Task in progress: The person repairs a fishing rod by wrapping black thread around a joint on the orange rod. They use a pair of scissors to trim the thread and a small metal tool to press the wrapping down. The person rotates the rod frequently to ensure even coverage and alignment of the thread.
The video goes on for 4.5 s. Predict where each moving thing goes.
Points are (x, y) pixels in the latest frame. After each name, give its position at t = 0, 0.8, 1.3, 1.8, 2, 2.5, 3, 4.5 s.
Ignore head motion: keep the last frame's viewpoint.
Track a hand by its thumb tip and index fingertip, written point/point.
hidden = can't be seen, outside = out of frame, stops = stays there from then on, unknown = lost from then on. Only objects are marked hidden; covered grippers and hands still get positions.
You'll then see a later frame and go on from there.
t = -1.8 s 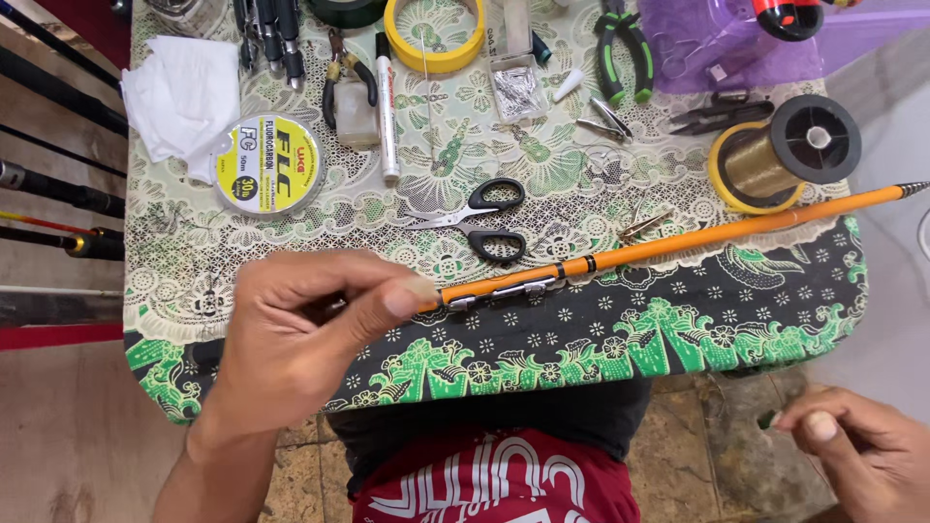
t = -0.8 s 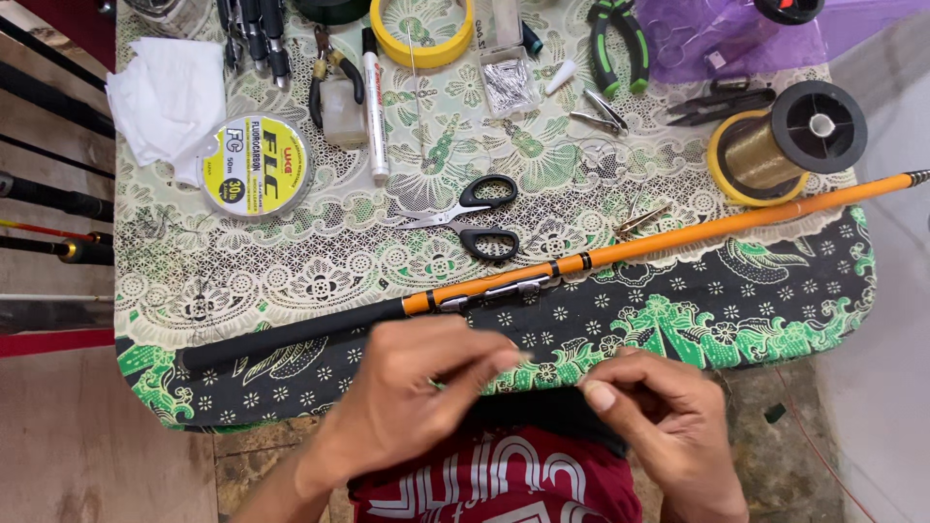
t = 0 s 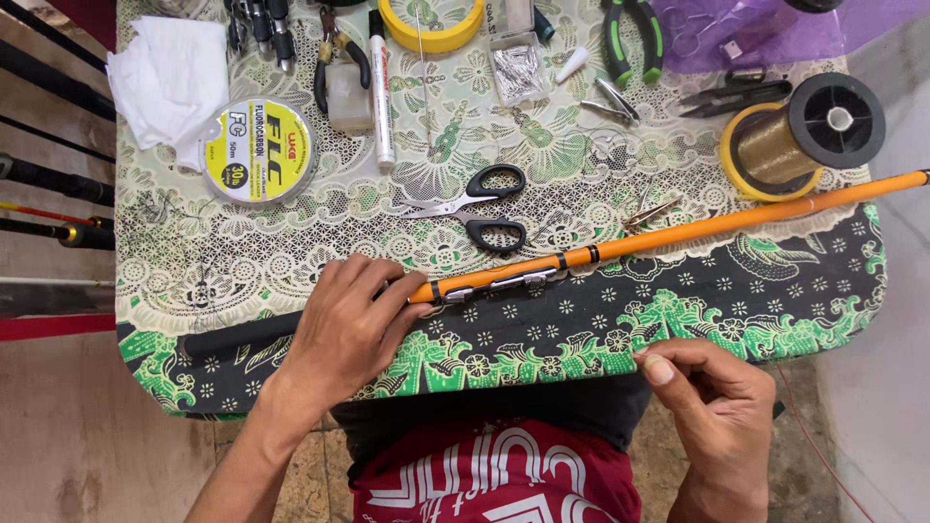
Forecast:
orange fishing rod: (593, 254) (626, 280) (595, 242) (562, 233) (566, 241) (579, 277) (556, 272) (492, 271)
left hand: (428, 308)/(419, 274) (410, 352)/(397, 313) (393, 387)/(382, 350) (416, 405)/(417, 378) (440, 414)/(436, 386) (506, 448)/(485, 417) (523, 414)/(479, 300) (490, 351)/(442, 289)
right hand: (651, 359)/(646, 354) (692, 371)/(682, 365) (721, 339)/(709, 328) (808, 219)/(755, 202) (781, 113)/(731, 129) (700, 104)/(664, 120) (672, 78)/(650, 106) (531, 263)/(535, 268)

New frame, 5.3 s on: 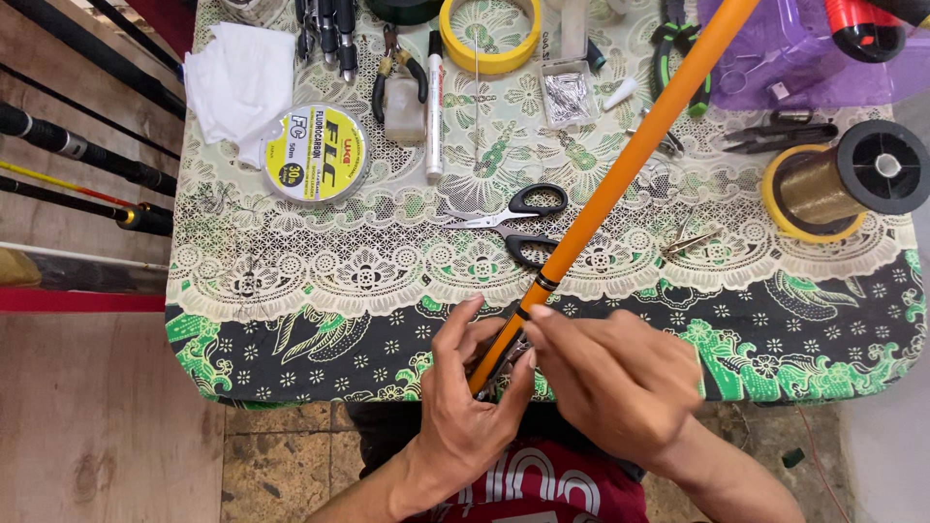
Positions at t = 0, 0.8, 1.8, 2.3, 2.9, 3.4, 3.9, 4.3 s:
orange fishing rod: (545, 283) (545, 285) (559, 296) (565, 311) (559, 325) (555, 326) stops
left hand: (532, 359)/(474, 297) (524, 351)/(503, 310) (545, 371)/(526, 318) (534, 381)/(541, 343) (531, 354)/(530, 365) (526, 357)/(528, 361) stops
right hand: (537, 330)/(540, 312) (532, 337)/(539, 331) (561, 359)/(567, 353) (598, 375)/(606, 337) (587, 375)/(580, 337) (571, 366)/(569, 368) (576, 373)/(574, 374) (606, 389)/(596, 315)

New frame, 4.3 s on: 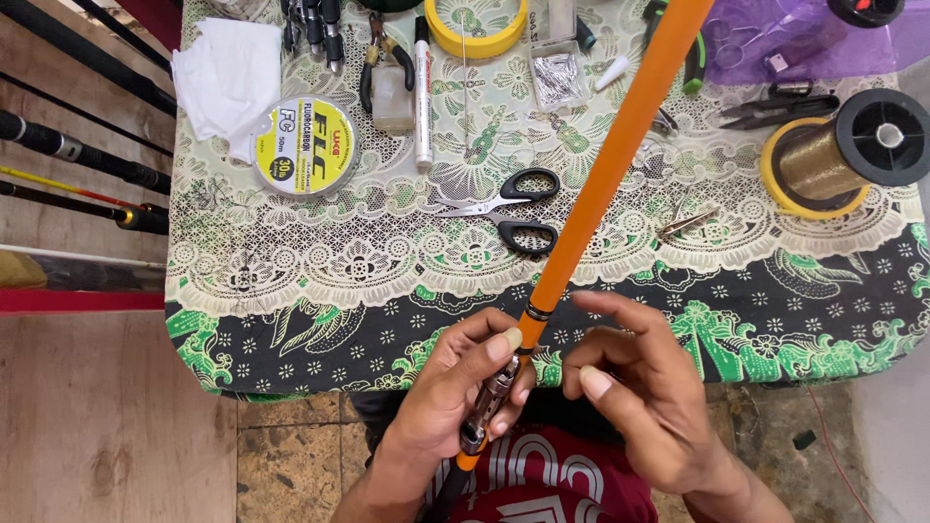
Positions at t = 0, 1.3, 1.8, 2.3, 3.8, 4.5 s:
orange fishing rod: (536, 314) (585, 287) (618, 261) (610, 273) (566, 260) (559, 261)
left hand: (510, 339)/(520, 347) (456, 365)/(485, 346) unknown
right hand: (594, 373)/(583, 299) (568, 328)/(566, 306) (591, 302)/(591, 274) (589, 318)/(590, 290) (609, 325)/(619, 289) (593, 333)/(586, 308)

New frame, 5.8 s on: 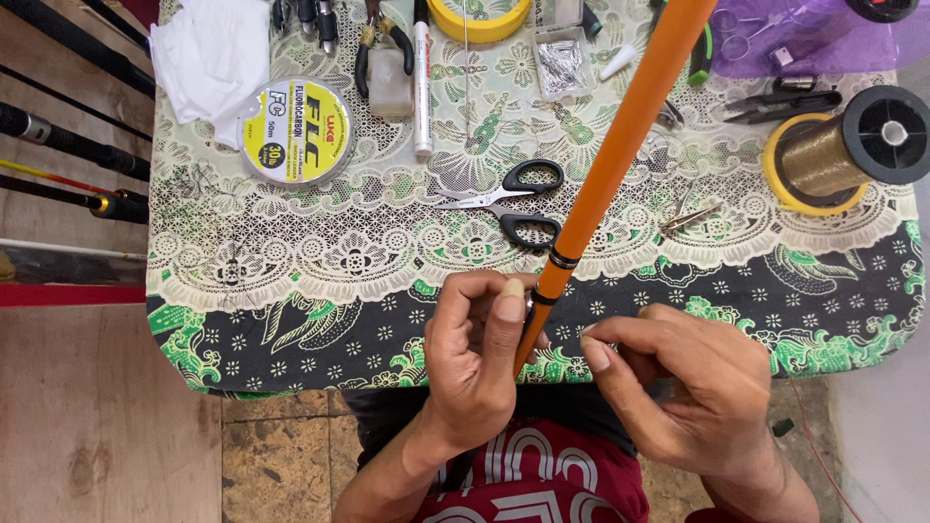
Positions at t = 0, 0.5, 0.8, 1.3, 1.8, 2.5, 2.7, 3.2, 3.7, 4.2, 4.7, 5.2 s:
orange fishing rod: (562, 260) (554, 256) (563, 246) (595, 252) (589, 248) (598, 248) (603, 250) (586, 254) (555, 251) (552, 246) (566, 236) (586, 234)
left hand: (513, 301)/(515, 294) (489, 298)/(503, 285) (530, 312)/(519, 278) (577, 323)/(489, 263) (576, 316)/(504, 269) (579, 310)/(533, 276) (582, 309)/(556, 284) (575, 316)/(559, 279) (528, 288)/(549, 291) (521, 277)/(556, 289) (530, 264)/(571, 282) (544, 262)/(584, 274)
right hand: (591, 340)/(590, 342) (678, 325)/(682, 325) (717, 304)/(718, 303) (587, 271)/(600, 266) (585, 310)/(603, 303) (586, 318)/(604, 309) (593, 313)/(612, 311) (591, 323)/(605, 316) (593, 350)/(630, 267) (586, 320)/(574, 230) (585, 293)/(568, 255) (586, 286)/(574, 250)

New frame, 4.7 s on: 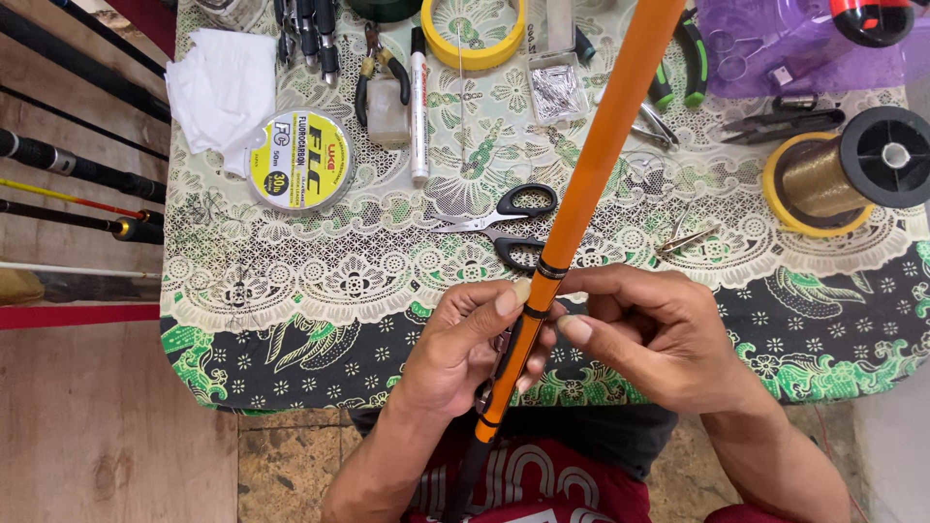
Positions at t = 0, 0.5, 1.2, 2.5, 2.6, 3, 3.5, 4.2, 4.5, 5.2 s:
orange fishing rod: (549, 270) (568, 270) (583, 238) (633, 237) (644, 238) (646, 217) (648, 133) (629, 142) (633, 162) (633, 176)
left hand: (513, 299)/(555, 315) (524, 298)/(567, 309) (545, 338)/(527, 274) (567, 319)/(567, 307) (577, 319)/(576, 304) (580, 281)/(575, 280) (563, 199)/(565, 205) (552, 195)/(555, 200) (561, 212)/(564, 216) (566, 220)/(564, 229)
right hand: (568, 328)/(552, 289) (568, 321)/(557, 284) (577, 294)/(582, 275) (618, 301)/(617, 272) (626, 301)/(625, 277) (628, 279)/(626, 257) (631, 232)/(625, 209) (657, 240)/(645, 252) (659, 259)/(648, 242) (650, 268)/(638, 255)

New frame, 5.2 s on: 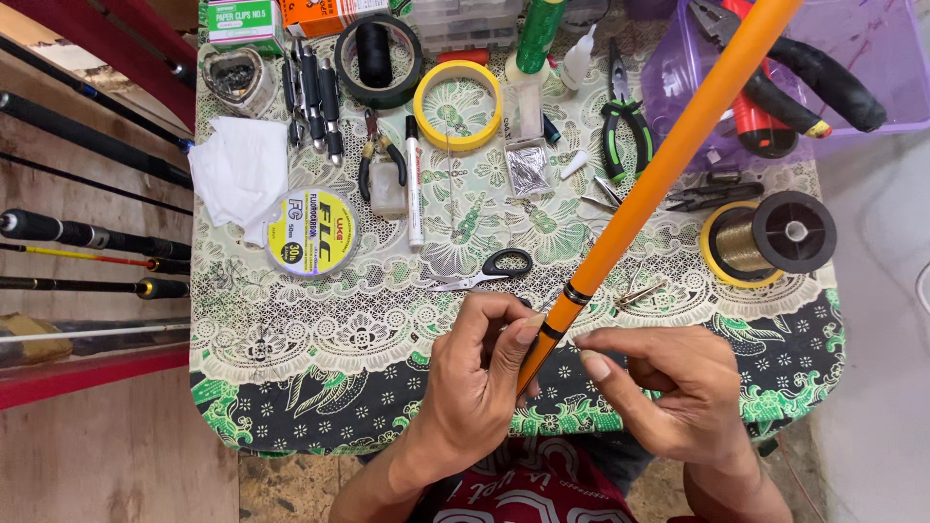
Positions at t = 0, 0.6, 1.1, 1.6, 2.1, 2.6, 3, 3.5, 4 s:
orange fishing rod: (575, 293) (581, 294) (582, 299) (579, 303) (584, 311) (593, 318) (604, 330) (619, 333) (638, 304)
left hand: (529, 329)/(529, 326) (537, 335)/(537, 330) (540, 339)/(536, 331) (536, 342)/(532, 337) (538, 335)/(535, 339) (551, 326)/(553, 340) (571, 333)/(585, 347) (583, 343)/(601, 352) (571, 354)/(571, 336)
right hand: (590, 358)/(583, 345) (604, 361)/(599, 358) (598, 382)/(586, 366) (601, 382)/(587, 373) (594, 378)/(593, 360) (593, 366)/(606, 323) (593, 374)/(605, 327) (599, 376)/(596, 353) (612, 348)/(613, 308)

